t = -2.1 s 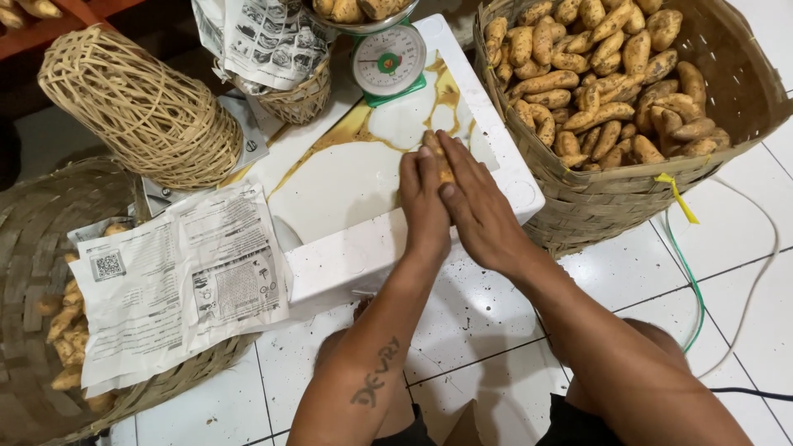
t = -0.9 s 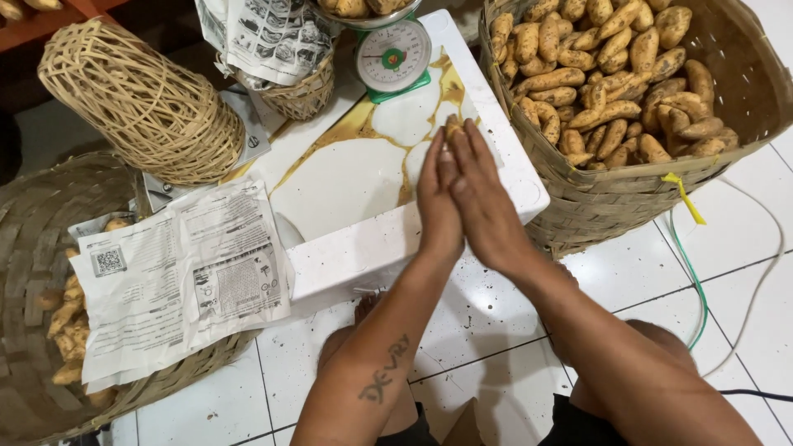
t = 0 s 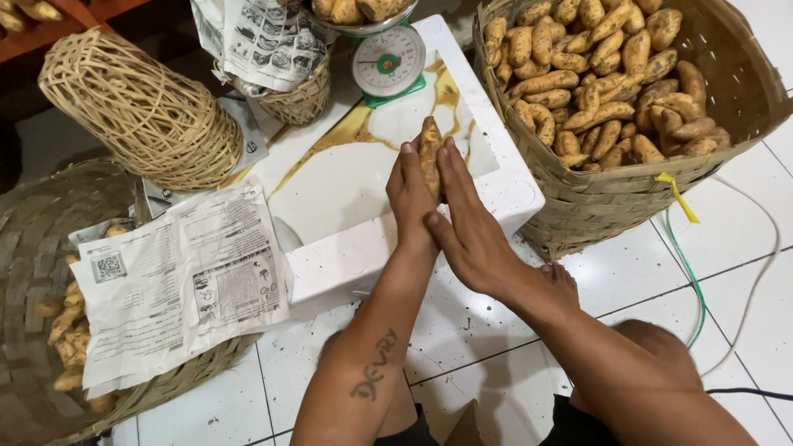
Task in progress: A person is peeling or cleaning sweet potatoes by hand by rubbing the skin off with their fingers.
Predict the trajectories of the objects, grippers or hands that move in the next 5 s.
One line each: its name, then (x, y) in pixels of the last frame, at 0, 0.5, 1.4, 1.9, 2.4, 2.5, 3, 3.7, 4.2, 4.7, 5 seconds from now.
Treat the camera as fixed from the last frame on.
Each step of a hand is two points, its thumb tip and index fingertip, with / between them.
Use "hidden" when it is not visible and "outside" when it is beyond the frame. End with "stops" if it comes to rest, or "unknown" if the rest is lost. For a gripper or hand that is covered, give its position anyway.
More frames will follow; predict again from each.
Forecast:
tapered yellow-brown sweet potato: (430, 159) (473, 172) (453, 157) (462, 113) (479, 92) (473, 97) (481, 82) (494, 92) (502, 99) (506, 114) (494, 107)
left hand: (412, 147)/(429, 136) (446, 156)/(470, 162) (433, 134)/(419, 143) (469, 121)/(433, 92) (479, 99)/(471, 78) (459, 90)/(465, 69) (471, 99)/(466, 43) (463, 95)/(482, 49) (506, 107)/(499, 65) (506, 120)/(506, 89) (465, 102)/(489, 85)
right hand: (430, 205)/(444, 142) (477, 160)/(487, 110) (469, 164)/(472, 139) (471, 152)/(482, 91) (487, 130)/(497, 66) (485, 129)/(495, 66) (492, 112)/(483, 53) (494, 108)/(486, 47) (495, 108)/(489, 47) (526, 93)/(503, 76) (482, 124)/(487, 66)

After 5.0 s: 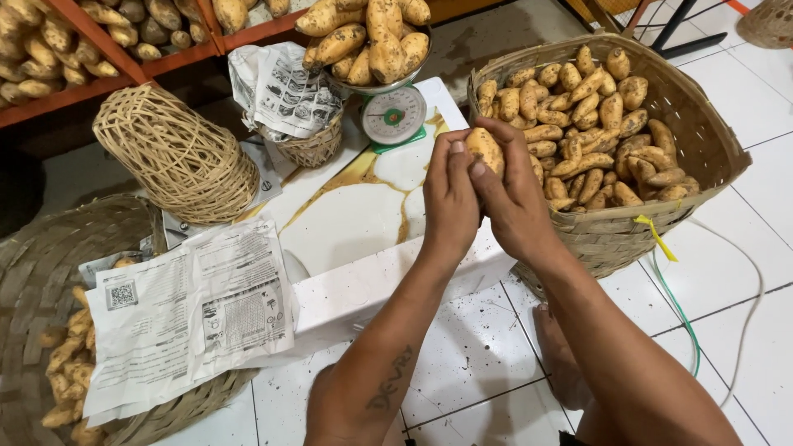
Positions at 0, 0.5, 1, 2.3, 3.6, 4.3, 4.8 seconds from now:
tapered yellow-brown sweet potato: (484, 154) (526, 153) (472, 143) (457, 163) (469, 150) (454, 160) (441, 166)
left hand: (461, 149)/(480, 137) (525, 180)/(497, 112) (465, 140)/(444, 107) (445, 137)/(451, 128) (443, 137)/(434, 104) (445, 151)/(440, 102) (420, 133)/(435, 109)
right hand: (475, 166)/(478, 122) (556, 116)/(538, 96) (473, 164)/(482, 114) (453, 189)/(459, 142) (463, 183)/(486, 137) (446, 190)/(461, 149) (442, 200)/(445, 147)

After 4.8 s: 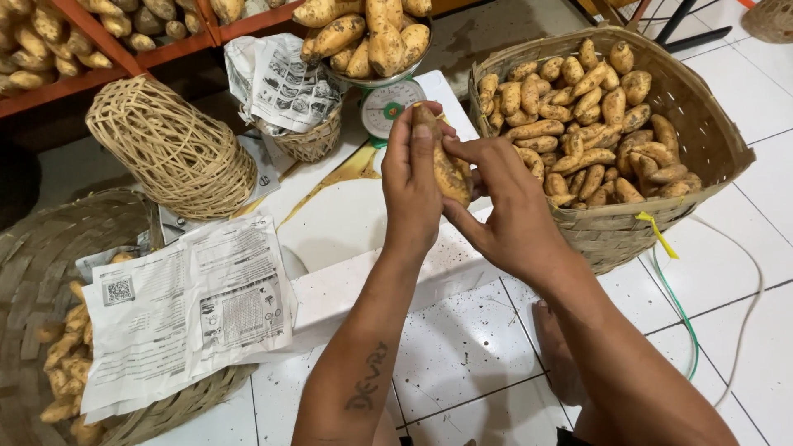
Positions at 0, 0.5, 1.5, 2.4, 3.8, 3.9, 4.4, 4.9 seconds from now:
tapered yellow-brown sweet potato: (442, 161) (434, 163) (500, 188) (473, 177) (500, 207) (501, 206) (495, 204) (421, 162)
left hand: (421, 127)/(437, 102) (408, 128)/(425, 107) (479, 167)/(488, 112) (461, 147)/(459, 96) (487, 163)/(501, 132) (488, 162)/(498, 128) (450, 149)/(460, 113) (402, 140)/(417, 143)
right hand: (443, 196)/(446, 141) (434, 205)/(434, 146) (507, 153)/(476, 150) (475, 167)/(460, 117) (514, 150)/(477, 165) (519, 147)/(481, 163) (503, 151)/(463, 154) (430, 202)/(421, 147)

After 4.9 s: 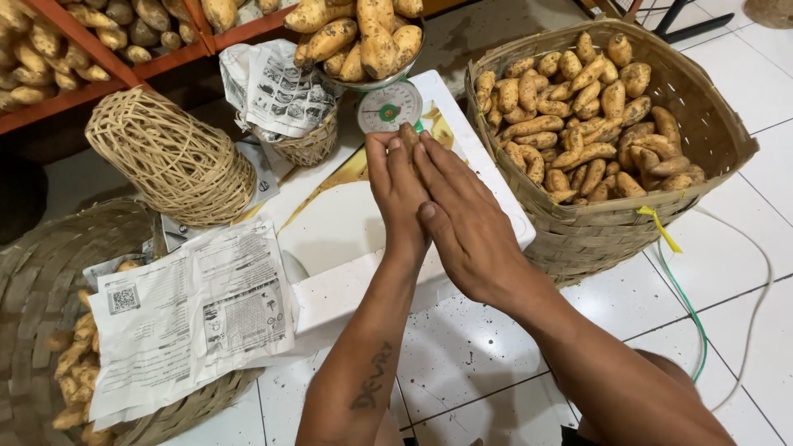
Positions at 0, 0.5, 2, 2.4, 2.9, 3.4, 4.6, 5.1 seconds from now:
tapered yellow-brown sweet potato: (416, 161) (425, 155) (486, 193) (492, 199) (513, 161) (530, 172) (483, 188) (493, 190)
left hand: (397, 139)/(413, 142) (416, 143)/(426, 138) (474, 154)/(478, 148) (487, 159)/(460, 121) (528, 183)/(484, 112) (520, 167)/(507, 128) (468, 152)/(468, 134) (477, 153)/(477, 132)
right hand: (424, 202)/(414, 146) (437, 192)/(426, 128) (515, 139)/(471, 139) (533, 122)/(489, 133) (559, 105)/(524, 104) (569, 112)/(517, 138) (487, 158)/(471, 112) (492, 151)/(467, 121)

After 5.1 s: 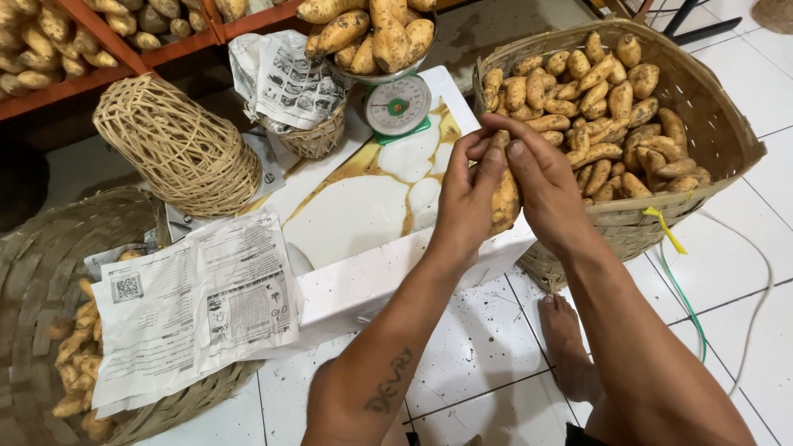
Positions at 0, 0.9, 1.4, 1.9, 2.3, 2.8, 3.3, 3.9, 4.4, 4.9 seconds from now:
tapered yellow-brown sweet potato: (503, 188) (489, 195) (500, 188) (518, 192) (496, 190) (499, 190) (512, 194) (512, 185) (519, 179) (474, 157)
left hand: (488, 151)/(487, 130) (481, 143)/(494, 128) (480, 154)/(492, 105) (508, 157)/(508, 121) (474, 147)/(492, 126) (482, 153)/(493, 129) (495, 155)/(509, 131) (502, 158)/(492, 127) (508, 164)/(504, 134) (454, 146)/(461, 127)
right hand: (505, 149)/(480, 118) (493, 167)/(473, 130) (484, 183)/(485, 130) (525, 138)/(498, 125) (487, 157)/(479, 130) (496, 151)/(480, 130) (531, 139)/(492, 148) (518, 136)/(498, 130) (547, 128)/(506, 135) (471, 166)/(472, 114)

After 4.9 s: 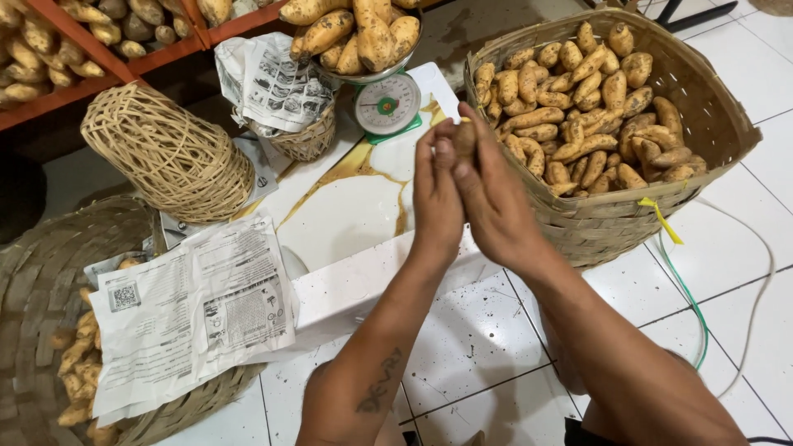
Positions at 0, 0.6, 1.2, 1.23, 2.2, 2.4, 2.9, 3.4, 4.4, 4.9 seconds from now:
tapered yellow-brown sweet potato: (463, 151) (500, 197) (536, 191) (529, 187) (475, 150) (462, 144) (448, 142) (425, 134) (456, 187) (472, 186)
left hand: (444, 141)/(451, 122) (489, 178)/(506, 163) (524, 197)/(536, 168) (518, 194)/(528, 165) (473, 152)/(467, 112) (461, 145)/(465, 108) (441, 144)/(441, 104) (414, 135)/(419, 98) (435, 144)/(452, 141) (454, 151)/(473, 154)
right hand: (459, 161)/(459, 108) (520, 142)/(494, 90) (599, 114)/(517, 83) (588, 119)/(514, 86) (464, 196)/(467, 116) (446, 207)/(456, 127) (446, 181)/(458, 108) (426, 209)/(429, 128) (459, 190)/(449, 130) (476, 185)/(451, 137)

